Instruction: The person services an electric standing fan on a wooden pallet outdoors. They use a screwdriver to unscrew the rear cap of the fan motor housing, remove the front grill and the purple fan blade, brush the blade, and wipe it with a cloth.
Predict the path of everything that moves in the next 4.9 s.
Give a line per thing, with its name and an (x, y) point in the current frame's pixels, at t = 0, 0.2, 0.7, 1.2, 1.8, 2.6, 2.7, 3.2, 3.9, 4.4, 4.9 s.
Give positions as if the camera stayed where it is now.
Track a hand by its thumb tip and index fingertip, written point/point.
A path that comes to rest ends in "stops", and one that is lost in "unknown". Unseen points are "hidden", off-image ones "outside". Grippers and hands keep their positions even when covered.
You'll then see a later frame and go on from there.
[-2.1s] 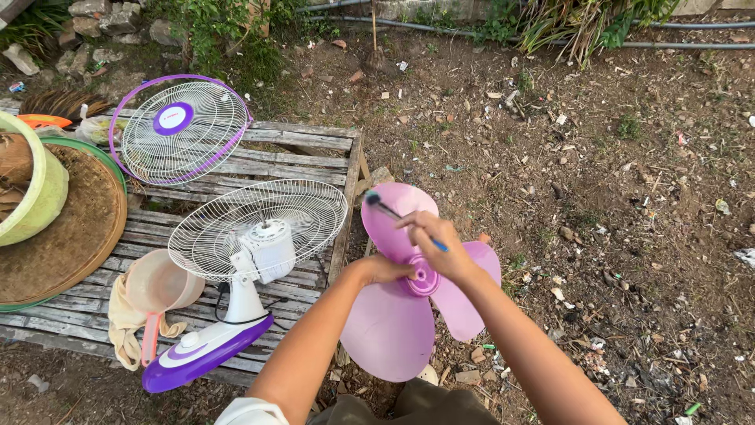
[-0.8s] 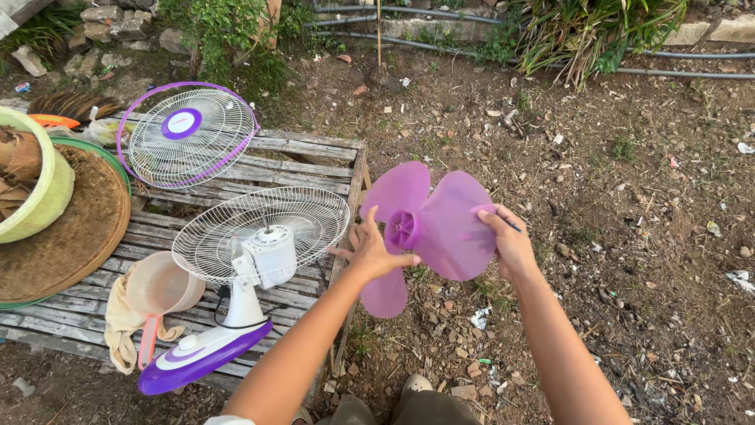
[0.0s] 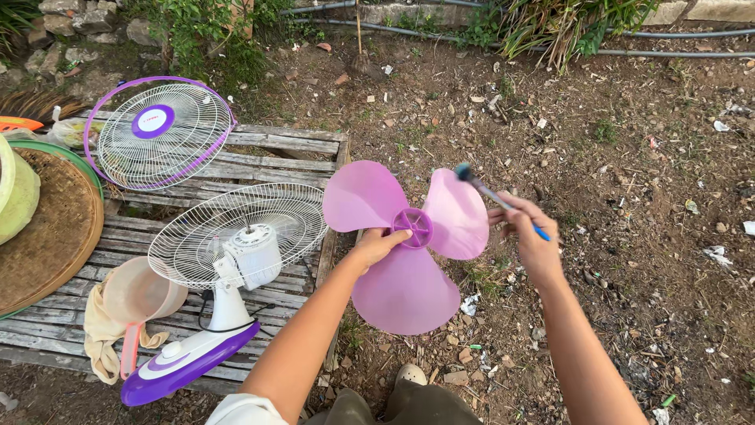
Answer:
purple three-bladed fan blade: (412, 228) (415, 229) (410, 230) (405, 231) (426, 229) (557, 163) (561, 141) (584, 106) (649, 104) (635, 115) (627, 113)
small blue-handled brush: (503, 203) (474, 216) (470, 209) (466, 221) (498, 232) (618, 187) (629, 173) (659, 78) (718, 42) (691, 36) (692, 33)
left hand: (409, 235)/(403, 223) (411, 235)/(408, 225) (407, 239)/(399, 224) (402, 237)/(399, 226) (421, 231)/(414, 219) (555, 167)/(546, 163) (556, 146)/(548, 146) (581, 106)/(570, 105) (648, 103)/(634, 103) (633, 113)/(617, 114) (627, 111)/(611, 108)
right hand: (514, 214)/(500, 200) (483, 222)/(471, 213) (481, 213)/(467, 206) (477, 225)/(464, 216) (506, 239)/(494, 225) (624, 197)/(617, 186) (632, 181)/(628, 171) (667, 84)/(659, 78) (728, 44)/(715, 42) (696, 39)/(685, 36) (697, 40)/(687, 33)

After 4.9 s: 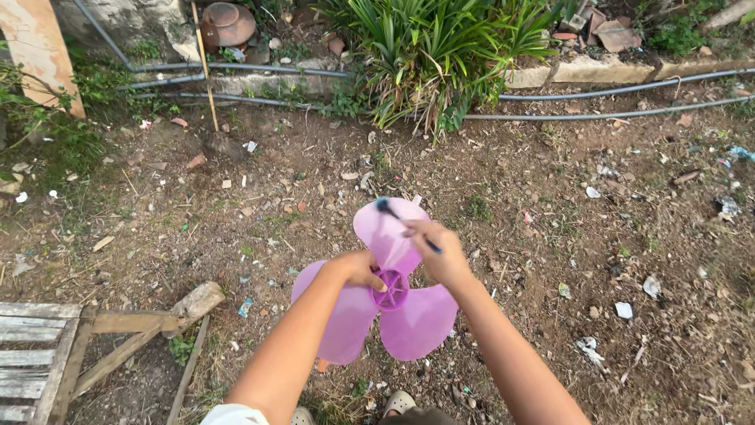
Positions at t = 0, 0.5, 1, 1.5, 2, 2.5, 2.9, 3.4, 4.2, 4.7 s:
purple three-bladed fan blade: (388, 289) (377, 261) (369, 252) (369, 250) (363, 232) (361, 251) (361, 240) (364, 252) (373, 257) (370, 253)
small blue-handled brush: (408, 227) (417, 253) (435, 236) (429, 236) (432, 258) (401, 253) (417, 225) (401, 259) (415, 263) (403, 246)
left hand: (381, 292)/(376, 278) (372, 266)/(360, 252) (368, 261)/(359, 242) (365, 259)/(356, 242) (365, 241)/(350, 228) (366, 258)/(352, 241) (359, 243)/(345, 238) (363, 256)/(349, 252) (370, 260)/(357, 257) (366, 255)/(353, 251)
right hand: (412, 237)/(404, 225) (431, 250)/(414, 248) (451, 233)/(433, 233) (434, 236)/(419, 236) (438, 262)/(430, 251) (406, 252)/(395, 249) (415, 236)/(414, 220) (396, 247)/(397, 245) (402, 266)/(396, 258) (396, 249)/(392, 239)

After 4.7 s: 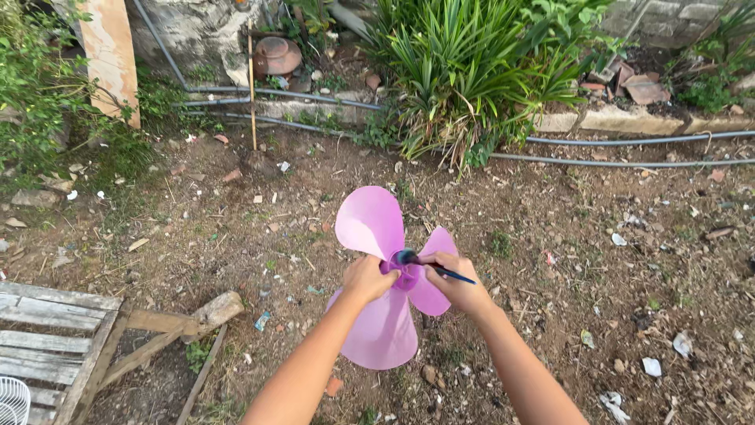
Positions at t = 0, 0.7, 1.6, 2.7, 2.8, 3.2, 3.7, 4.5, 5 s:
purple three-bladed fan blade: (400, 273) (392, 268) (406, 300) (403, 292) (403, 295) (409, 302) (410, 301) (413, 306) (410, 285)
small blue-handled brush: (435, 268) (425, 290) (439, 297) (438, 296) (432, 304) (436, 312) (429, 321) (438, 314) (476, 281)
left hand: (396, 274)/(384, 270) (390, 271)/(376, 263) (401, 300)/(388, 290) (400, 293)/(388, 286) (402, 296)/(389, 287) (405, 305)/(391, 303) (412, 305)/(400, 297) (411, 307)/(398, 300) (411, 290)/(398, 280)
right hand: (429, 270)/(425, 260) (413, 286)/(410, 276) (430, 300)/(434, 296) (430, 295)/(430, 291) (422, 302)/(421, 295) (427, 312)/(427, 302) (423, 314)/(427, 303) (429, 317)/(428, 306) (476, 267)/(465, 267)

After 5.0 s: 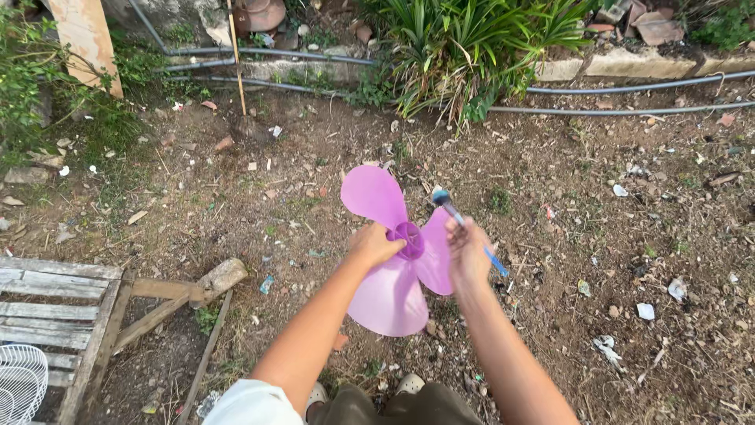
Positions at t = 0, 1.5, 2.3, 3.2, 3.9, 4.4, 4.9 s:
purple three-bladed fan blade: (405, 241) (398, 210) (398, 212) (392, 193) (388, 215) (391, 258) (403, 266)
small blue-handled brush: (470, 234) (443, 235) (434, 229) (446, 233) (492, 223) (380, 234) (412, 211)
left hand: (405, 246)/(393, 237) (393, 217)/(374, 203) (398, 214)/(383, 192) (383, 195)/(371, 191) (379, 217)/(372, 209) (385, 249)/(380, 240) (398, 267)/(385, 262)
right hand: (470, 220)/(458, 220) (436, 225)/(422, 226) (418, 228)/(416, 234) (439, 223)/(441, 217) (481, 209)/(486, 204) (371, 233)/(368, 223) (390, 221)/(390, 214)

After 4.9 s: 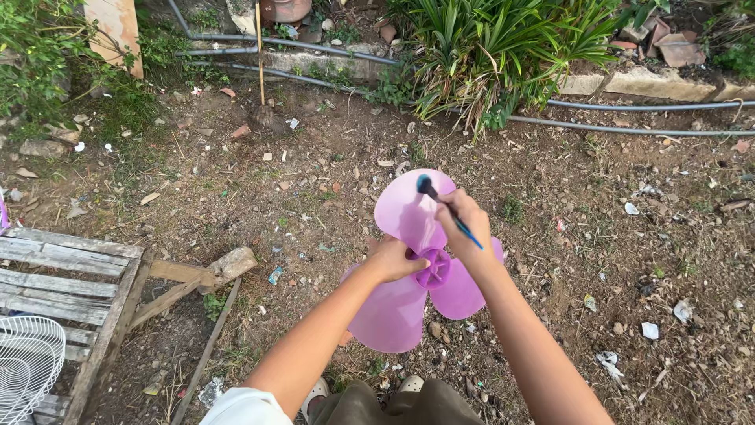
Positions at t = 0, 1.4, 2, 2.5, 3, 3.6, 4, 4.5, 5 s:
purple three-bladed fan blade: (429, 267) (420, 253) (362, 254) (321, 303) (334, 256) (177, 340) outside outside outside
small blue-handled brush: (451, 213) (508, 237) (459, 246) (410, 250) (394, 285) (282, 347) outside outside outside
left hand: (425, 267)/(410, 261) (405, 262)/(407, 242) (343, 303)/(307, 226) (298, 275)/(297, 273) (282, 251)/(281, 247) (116, 369)/(115, 362) outside outside outside
right hand: (428, 220)/(428, 214) (501, 219)/(487, 227) (435, 266)/(454, 258) (383, 278)/(403, 268) (385, 287)/(371, 294) (245, 371)/(248, 370) outside outside outside

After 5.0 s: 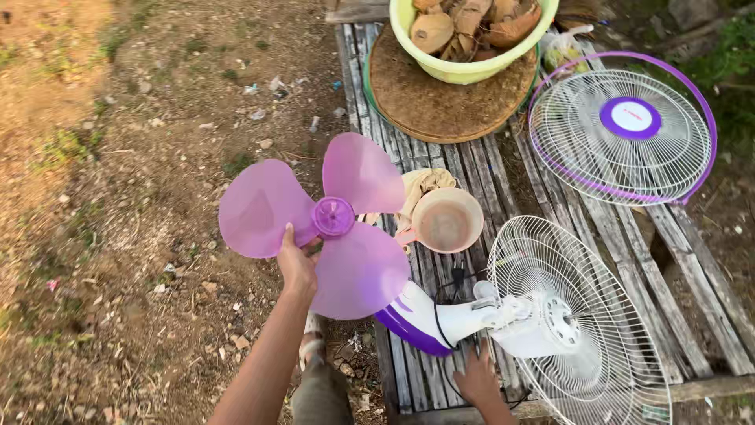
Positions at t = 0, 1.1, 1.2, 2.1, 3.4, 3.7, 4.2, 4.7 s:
purple three-bladed fan blade: (333, 217) (313, 150) (315, 151) (350, 161) (409, 166) stops
small blue-handled brush: (478, 347) (472, 311) stops
cream cloth: (420, 189) (404, 195) (407, 198) (371, 149) (424, 227) (411, 231) (430, 218) (409, 214)
left hand: (289, 228)/(299, 226) (282, 144)/(292, 154) (285, 146)/(294, 154) (332, 169)/(335, 176) (449, 213)/(452, 214) (469, 256)/(471, 258) (481, 226)/(473, 247) (473, 238)/(469, 252)
right hand: (453, 373)/(472, 345) (434, 182)/(458, 200) (438, 179)/(456, 197) (338, 180)/(340, 167) (463, 242)/(465, 241) (458, 248)/(467, 243) (474, 225)/(483, 222) (467, 246)/(461, 236)

